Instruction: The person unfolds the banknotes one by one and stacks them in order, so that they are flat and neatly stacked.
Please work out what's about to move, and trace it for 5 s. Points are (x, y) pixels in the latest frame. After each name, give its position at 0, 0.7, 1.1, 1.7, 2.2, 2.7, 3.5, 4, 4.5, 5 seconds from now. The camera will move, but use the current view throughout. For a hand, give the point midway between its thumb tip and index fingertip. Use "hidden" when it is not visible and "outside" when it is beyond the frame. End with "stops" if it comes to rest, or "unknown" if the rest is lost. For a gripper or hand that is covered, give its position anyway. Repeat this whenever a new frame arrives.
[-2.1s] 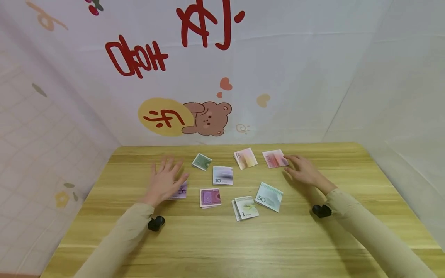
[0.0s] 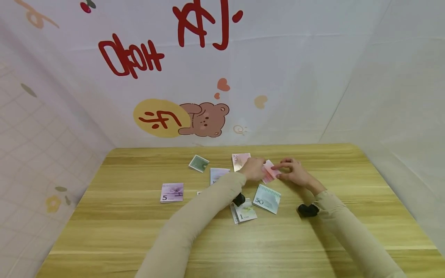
pink 100 banknote: (270, 171) (268, 172) (270, 173) (263, 168) (258, 171) (252, 174) (250, 233) (250, 232) (248, 231) (244, 228)
left hand: (265, 168) (263, 166) (264, 165) (253, 164) (248, 168) (241, 172) (234, 184) (232, 198) (233, 213) (237, 216)
right hand: (277, 173) (277, 174) (279, 171) (277, 164) (272, 165) (264, 165) (246, 192) (251, 206) stops

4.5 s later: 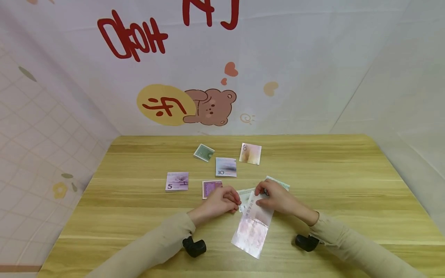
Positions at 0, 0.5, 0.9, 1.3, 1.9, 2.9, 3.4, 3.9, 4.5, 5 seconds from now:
pink 100 banknote: (254, 224) (250, 221) (251, 222) (245, 204) (244, 191) (243, 180) (246, 172) (242, 177) (231, 188) (222, 202)
left hand: (239, 206) (243, 208) (247, 211) (240, 193) (236, 178) (222, 168) (220, 165) (215, 173) (205, 185) (196, 199)
right hand: (258, 200) (257, 198) (257, 200) (253, 201) (245, 209) (265, 177) (275, 168) (269, 175) (257, 184) (247, 199)

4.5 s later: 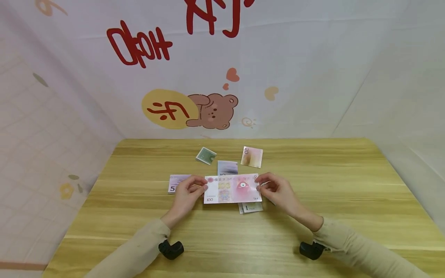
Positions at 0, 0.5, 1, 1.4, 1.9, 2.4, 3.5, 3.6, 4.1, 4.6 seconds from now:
pink 100 banknote: (232, 189) (223, 203) (213, 214) (203, 218) (193, 217) (193, 218) (183, 215) stops
left hand: (207, 186) (198, 201) (189, 211) (181, 214) (172, 213) (173, 214) (208, 198) (212, 197) (229, 192) (247, 188)
right hand: (258, 186) (248, 201) (237, 212) (227, 215) (217, 215) (217, 216) (265, 201) (269, 200) (283, 194) (282, 193)

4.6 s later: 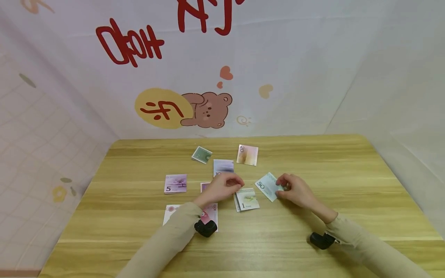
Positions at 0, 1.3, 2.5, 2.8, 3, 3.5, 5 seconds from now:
teal 50 banknote: (270, 187) (268, 184) (271, 187) (270, 192) (268, 196) (265, 185) (245, 185)
left hand: (243, 187) (266, 176) (269, 179) (271, 181) (271, 182) (265, 179) (222, 183)
right hand: (278, 190) (277, 189) (275, 185) (271, 182) (268, 184) (270, 180) (267, 185)

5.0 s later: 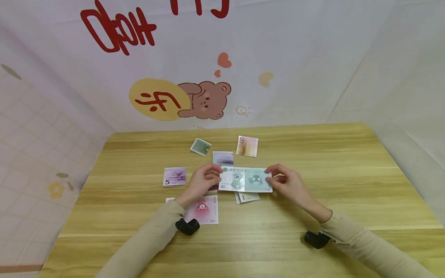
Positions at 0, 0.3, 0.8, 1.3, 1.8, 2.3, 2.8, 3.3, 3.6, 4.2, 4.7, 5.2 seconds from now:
teal 50 banknote: (245, 180) (240, 181) (227, 186) (215, 193) (201, 202) (187, 210) (187, 214) (188, 213) (188, 211) (189, 212) (195, 216) (195, 216)
left hand: (222, 177) (216, 180) (205, 185) (192, 193) (179, 202) (168, 207) (165, 210) (167, 210) (168, 209) (168, 208) (181, 198) (198, 185)
right hand: (268, 178) (261, 179) (250, 185) (238, 191) (224, 197) (212, 203) (209, 206) (211, 206) (212, 204) (212, 206) (222, 193) (239, 176)

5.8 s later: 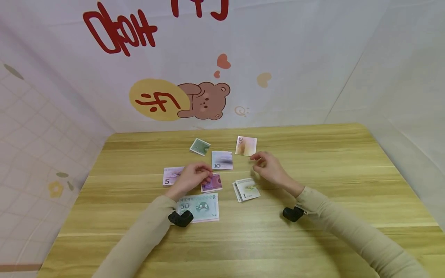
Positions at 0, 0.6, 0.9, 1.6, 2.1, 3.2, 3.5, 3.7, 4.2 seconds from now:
orange-pink 20 banknote: (246, 146) (246, 146) (246, 148) (244, 154) (246, 155) (249, 154) stops
left hand: (211, 173) (217, 158) (222, 152) (235, 143) (243, 146) (244, 150) (248, 151) (250, 150) (253, 152)
right hand: (253, 164) (253, 150) (254, 150) (254, 153) (253, 154) (258, 151) (253, 154) (250, 155) (253, 152)

